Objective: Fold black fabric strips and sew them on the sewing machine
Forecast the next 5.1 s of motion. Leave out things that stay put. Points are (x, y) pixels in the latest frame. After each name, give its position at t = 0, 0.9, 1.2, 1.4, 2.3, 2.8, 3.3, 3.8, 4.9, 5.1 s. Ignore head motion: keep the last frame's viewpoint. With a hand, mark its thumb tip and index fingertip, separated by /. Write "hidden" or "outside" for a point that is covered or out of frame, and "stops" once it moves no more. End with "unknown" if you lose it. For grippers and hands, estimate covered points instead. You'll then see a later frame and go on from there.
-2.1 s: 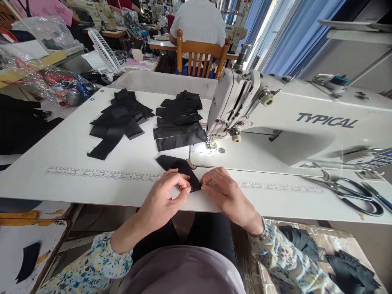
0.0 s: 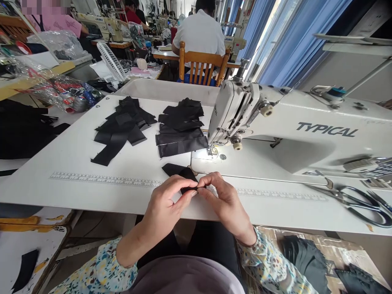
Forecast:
left hand: (191, 190)/(198, 187) (189, 190)/(185, 196) (188, 188)/(190, 189) (189, 187)/(198, 187) (188, 192)/(184, 201) (187, 189)/(193, 183) (188, 189)/(190, 183) (188, 188)/(193, 183) (186, 189)/(186, 193) (186, 193)/(187, 197)

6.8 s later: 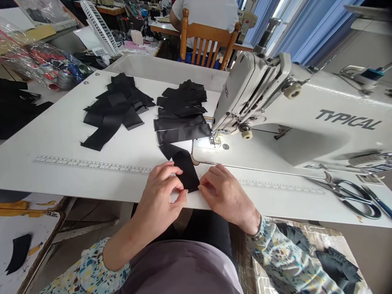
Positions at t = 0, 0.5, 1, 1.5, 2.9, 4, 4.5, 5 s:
black fabric strip: (183, 163) (183, 163) (183, 163) (182, 162) (176, 158) (179, 173) (174, 169) (169, 165)
left hand: (183, 186)/(181, 197) (182, 186)/(181, 196) (182, 186)/(181, 197) (181, 188)/(185, 192) (183, 191)/(186, 208) (195, 211)/(203, 216) unknown

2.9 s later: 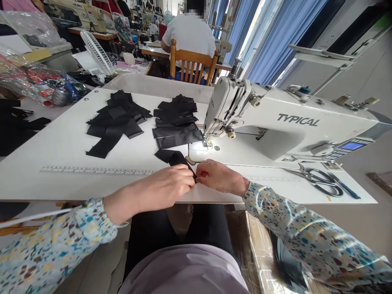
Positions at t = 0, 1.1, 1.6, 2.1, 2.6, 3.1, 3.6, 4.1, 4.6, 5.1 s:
black fabric strip: (176, 158) (181, 170) (176, 167) (171, 164) (167, 161) (181, 162) (179, 158) (177, 156) (179, 156) (180, 158)
left hand: (185, 185)/(189, 200) (197, 200)/(204, 204) unknown

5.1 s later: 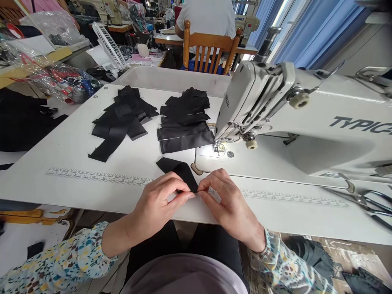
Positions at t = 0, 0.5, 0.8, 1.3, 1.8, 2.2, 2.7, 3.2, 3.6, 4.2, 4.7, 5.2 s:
black fabric strip: (181, 171) (186, 174) (189, 174) (190, 173) (191, 172) (192, 171) (195, 170) (193, 167) (193, 167) (194, 166) (194, 165) (198, 171)
left hand: (190, 192)/(188, 195) (186, 200)/(185, 209) (183, 201)/(187, 210) (186, 197)/(181, 207) (186, 195)/(182, 208) (187, 195)/(182, 206) (189, 192)/(185, 205) (186, 193)/(189, 201) (187, 193)/(190, 201) (193, 193)/(202, 191) (194, 191)/(202, 192) (191, 195)/(191, 201)
right hand: (204, 191)/(201, 196) (206, 199)/(203, 207) (206, 200)/(204, 208) (206, 198)/(208, 205) (207, 198)/(208, 206) (207, 196)/(209, 205) (208, 196)/(208, 204) (205, 200)/(199, 194) (205, 195)/(205, 200) (207, 195)/(205, 199) (207, 193)/(205, 198) (209, 199)/(206, 205)

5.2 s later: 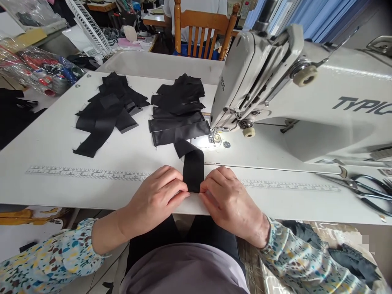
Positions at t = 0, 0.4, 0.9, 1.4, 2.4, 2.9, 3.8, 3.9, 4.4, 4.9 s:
black fabric strip: (193, 163) (197, 165) (197, 163) (196, 160) (192, 157) (190, 151) (190, 152) (191, 156) (209, 154) (208, 152)
left hand: (186, 188)/(186, 194) (186, 187)/(186, 196) (184, 186)/(182, 196) (187, 185)/(194, 188) (190, 191)/(190, 205) (195, 185)/(196, 207) (192, 187)/(192, 204) (189, 187)/(193, 201) (209, 157)/(215, 159) (207, 155)/(209, 161)
right hand: (205, 191)/(203, 197) (208, 192)/(205, 199) (209, 190)/(209, 198) (210, 189)/(209, 193) (212, 186)/(210, 189) (208, 186)/(211, 190) (207, 183)/(209, 187) (213, 178)/(213, 181) (222, 167)/(212, 156) (221, 159)/(209, 154)

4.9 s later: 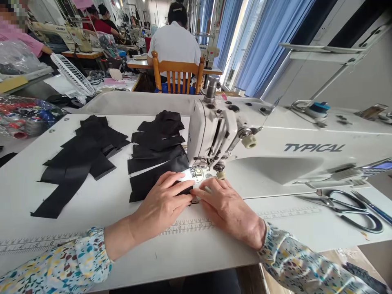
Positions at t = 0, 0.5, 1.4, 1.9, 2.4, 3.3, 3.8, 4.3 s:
black fabric strip: (189, 192) (188, 192) (186, 197) (186, 198) stops
left hand: (188, 196)/(192, 202) (189, 196)/(194, 201) (182, 185)/(192, 189) (180, 185)/(190, 190) (181, 188)/(189, 191) (182, 190)/(191, 191) (180, 191)/(191, 193) (176, 190)/(193, 190)
right hand: (203, 198)/(191, 194) (202, 202)/(191, 190) (204, 198)/(191, 188) (202, 202)/(192, 192) (199, 207)/(189, 198) (198, 208)/(187, 197) (198, 209)/(187, 198) (197, 212)/(187, 199)

